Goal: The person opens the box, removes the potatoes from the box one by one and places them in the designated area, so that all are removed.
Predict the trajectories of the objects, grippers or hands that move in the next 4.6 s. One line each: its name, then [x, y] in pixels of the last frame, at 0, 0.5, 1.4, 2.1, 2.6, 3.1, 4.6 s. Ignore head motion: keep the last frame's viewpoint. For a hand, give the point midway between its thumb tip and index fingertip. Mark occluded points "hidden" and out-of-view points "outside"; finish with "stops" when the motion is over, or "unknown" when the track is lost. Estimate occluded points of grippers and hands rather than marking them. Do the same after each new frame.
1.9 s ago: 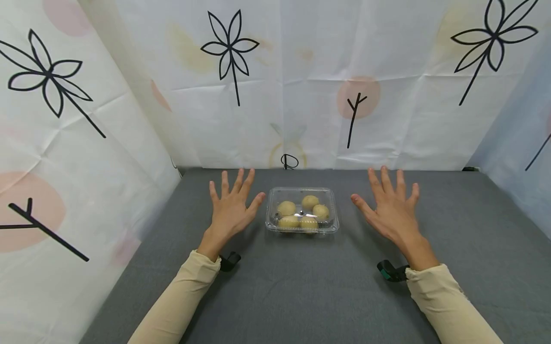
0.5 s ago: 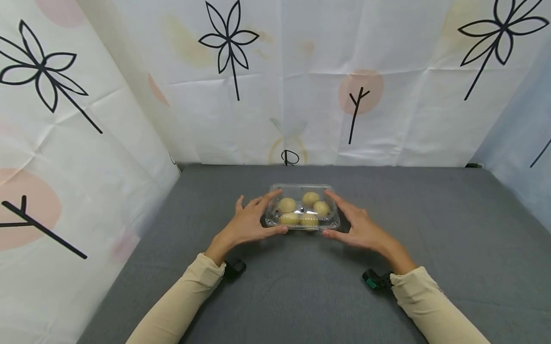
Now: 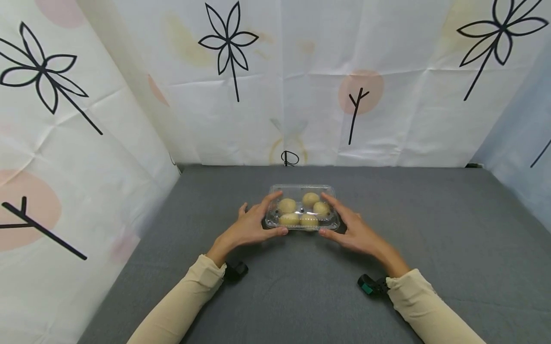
right hand: [321, 213] [320, 213] [322, 213] [325, 210] [328, 209] [328, 210] [333, 171]

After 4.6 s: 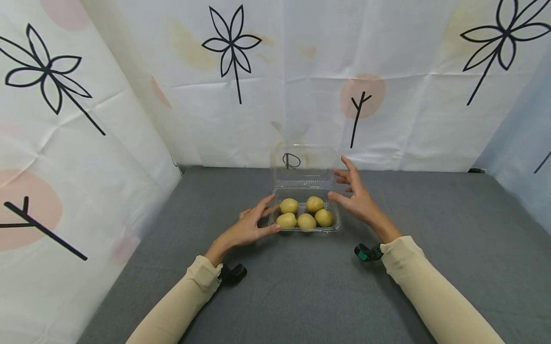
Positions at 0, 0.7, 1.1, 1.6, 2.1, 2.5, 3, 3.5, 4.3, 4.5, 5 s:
small yellow potato: [324, 218] [324, 218] [324, 218] [324, 218] [324, 218] [322, 218] [323, 217] [323, 217] [325, 212] [321, 213] [306, 226]
right hand: [335, 174] [331, 175] [334, 181] [334, 191] [323, 212] [318, 216] [316, 217] [316, 216] [321, 210] [319, 211] [303, 225]

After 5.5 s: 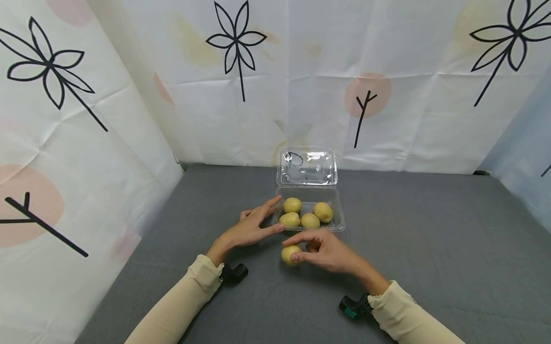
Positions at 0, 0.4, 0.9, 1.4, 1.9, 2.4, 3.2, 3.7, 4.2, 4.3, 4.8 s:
small yellow potato: [292, 255] [286, 271] [288, 291] stops
right hand: [287, 253] [281, 270] [280, 285] [280, 285] [280, 284] [281, 283] [286, 263] [310, 229] [329, 202] [331, 201] [329, 197]

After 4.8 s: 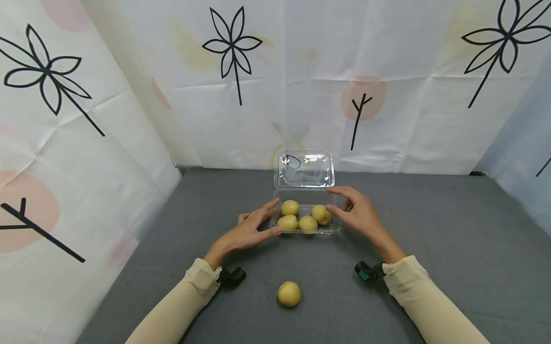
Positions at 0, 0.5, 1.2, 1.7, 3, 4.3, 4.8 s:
small yellow potato: [320, 215] [320, 215] [321, 214] [320, 214] [323, 213] [317, 219] [304, 238]
right hand: [326, 199] [322, 205] [317, 213] [315, 214] [318, 212] [315, 219] [302, 239]

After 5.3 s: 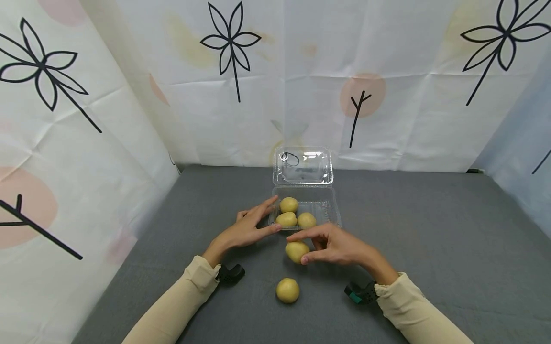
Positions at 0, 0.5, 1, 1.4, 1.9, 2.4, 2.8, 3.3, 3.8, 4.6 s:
small yellow potato: [297, 252] [296, 262] stops
right hand: [294, 252] [290, 264] [288, 267] [287, 267] [287, 267] [288, 265] [291, 252] [307, 225] [314, 218] [305, 218]

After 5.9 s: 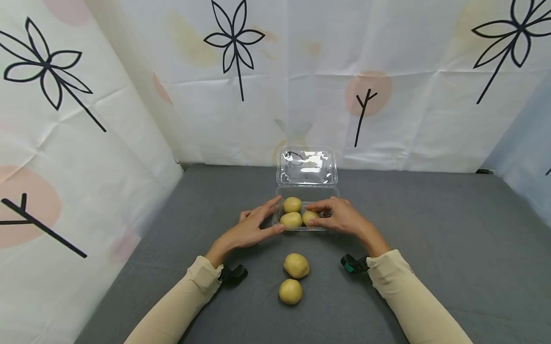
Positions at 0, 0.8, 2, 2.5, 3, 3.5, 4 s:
small yellow potato: [311, 219] [311, 219] [312, 214] [316, 214] [320, 220] [316, 231] [308, 245]
right hand: [306, 217] [307, 217] [310, 212] [316, 213] [321, 219] [315, 231] [307, 245]

